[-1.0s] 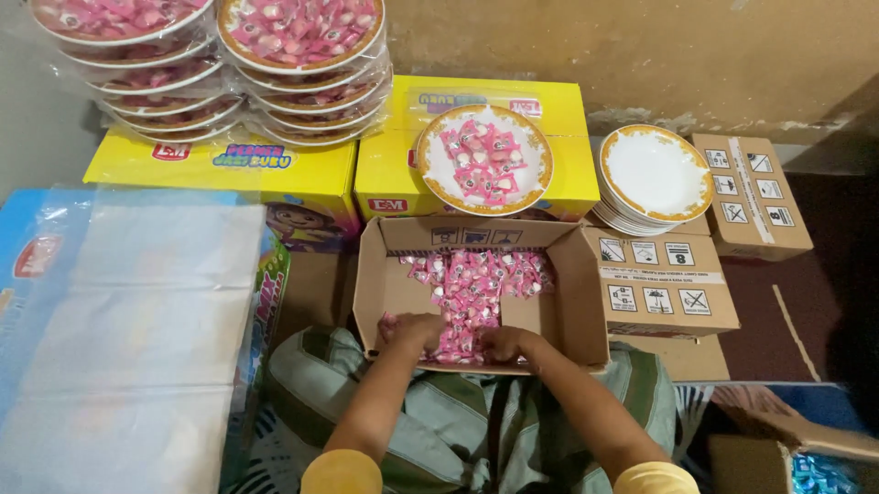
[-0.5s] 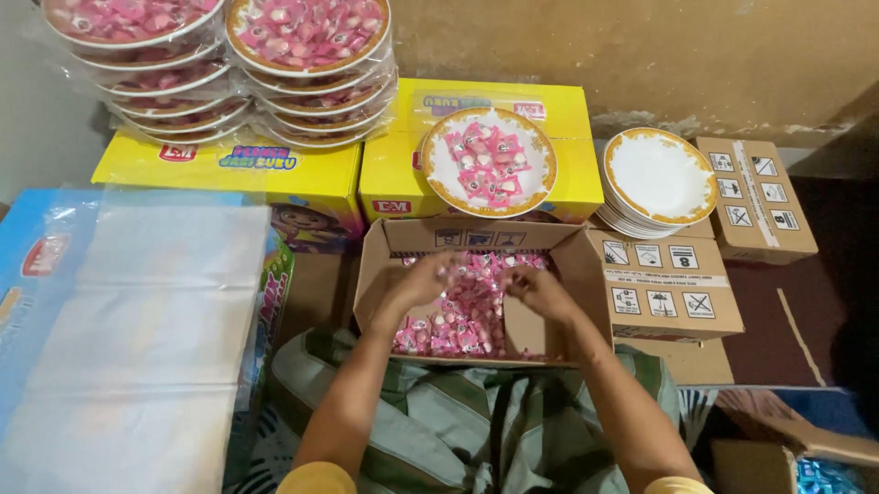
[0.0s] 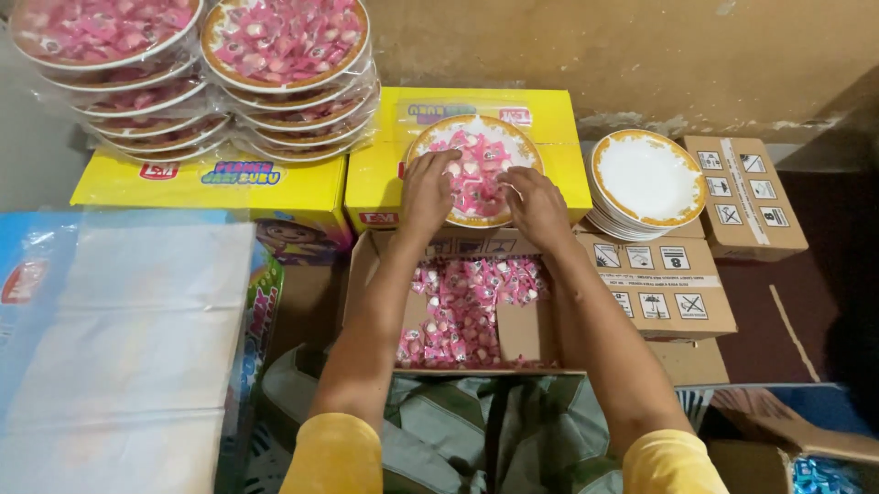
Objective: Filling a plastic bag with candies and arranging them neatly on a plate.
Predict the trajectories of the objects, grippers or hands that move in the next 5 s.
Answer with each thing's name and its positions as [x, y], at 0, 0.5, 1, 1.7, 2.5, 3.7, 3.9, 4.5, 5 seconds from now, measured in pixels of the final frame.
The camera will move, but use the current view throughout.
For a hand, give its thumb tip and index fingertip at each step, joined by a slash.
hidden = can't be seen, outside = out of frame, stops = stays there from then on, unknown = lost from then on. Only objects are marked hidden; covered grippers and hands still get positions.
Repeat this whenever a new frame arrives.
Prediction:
handful of pink wrapped candies: [478, 187] [471, 171] [463, 162] hidden hidden hidden hidden hidden hidden
handful of pink wrapped candies: hidden hidden hidden hidden hidden [448, 343] [447, 347] [456, 345] [479, 245]
left hand: [449, 179]/[465, 155] [443, 165]/[453, 151] [441, 167]/[450, 153] [421, 332]/[435, 315] [421, 326]/[437, 317] [408, 352]/[407, 341] [406, 364]/[402, 346] [417, 340]/[420, 334] [449, 249]/[458, 234]
right hand: [504, 190]/[495, 182] [462, 204]/[457, 192] [456, 195]/[457, 186] [476, 335]/[474, 320] [490, 321]/[485, 310] [468, 362]/[474, 350] [470, 364]/[474, 355] [471, 369]/[478, 357] [503, 254]/[506, 247]

